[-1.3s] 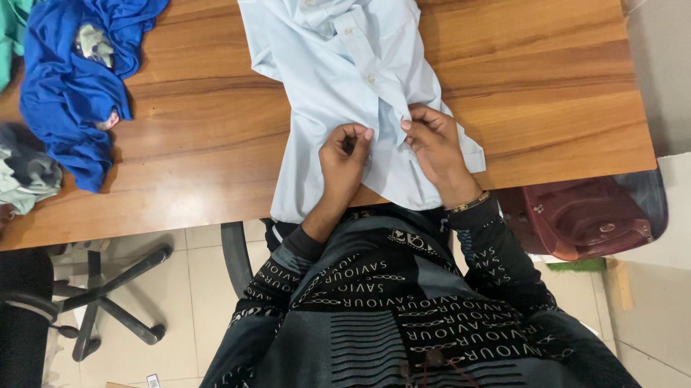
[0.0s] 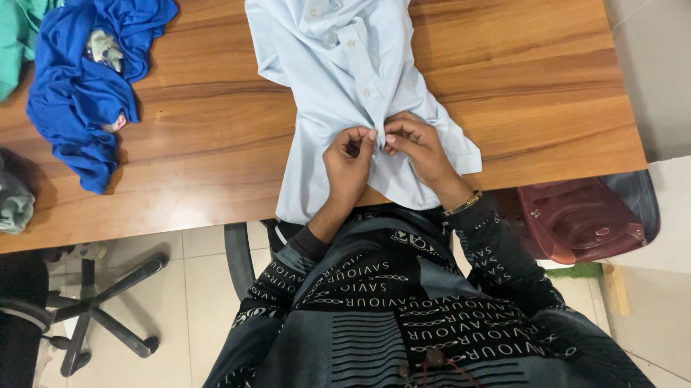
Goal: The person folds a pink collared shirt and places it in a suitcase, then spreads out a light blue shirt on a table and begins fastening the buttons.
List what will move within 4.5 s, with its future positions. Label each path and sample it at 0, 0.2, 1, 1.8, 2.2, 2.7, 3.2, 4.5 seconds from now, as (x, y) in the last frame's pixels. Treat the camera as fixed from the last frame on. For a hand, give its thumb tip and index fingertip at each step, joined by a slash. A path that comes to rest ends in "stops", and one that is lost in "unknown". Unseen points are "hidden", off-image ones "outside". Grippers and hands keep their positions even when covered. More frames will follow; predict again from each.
left hand: (373, 133)/(371, 134) (374, 132)/(372, 133) (380, 135)/(373, 132) (370, 133)/(374, 141) (370, 132)/(372, 137) (352, 163)/(349, 155) (360, 186)/(352, 183) (382, 175)/(380, 174)
right hand: (387, 138)/(382, 135) (389, 132)/(383, 133) (378, 139)/(386, 136) (375, 146)/(382, 131) (379, 138)/(381, 131) (419, 154)/(421, 147) (416, 169)/(420, 164) (387, 169)/(391, 170)

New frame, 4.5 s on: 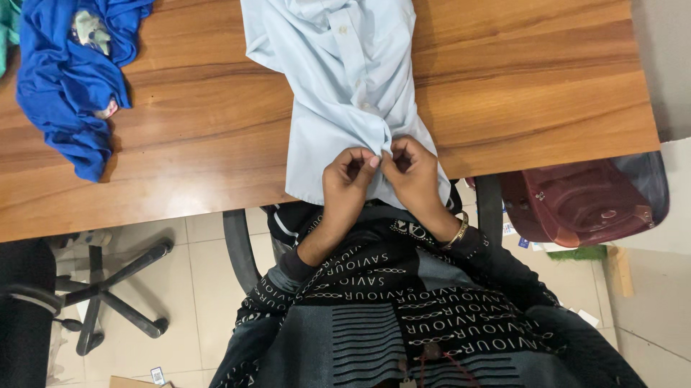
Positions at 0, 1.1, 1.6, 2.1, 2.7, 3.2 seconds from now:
light blue button-up shirt: (350, 86) (341, 69) stops
left hand: (376, 159)/(374, 159) (363, 127)/(358, 126) (361, 126)/(361, 126) (362, 135)/(361, 127) (352, 144)/(343, 112) (354, 148)/(336, 99)
right hand: (381, 153)/(385, 154) (365, 128)/(375, 129) (367, 127)/(376, 127) (368, 130)/(377, 125) (352, 145)/(355, 113) (349, 150)/(350, 110)

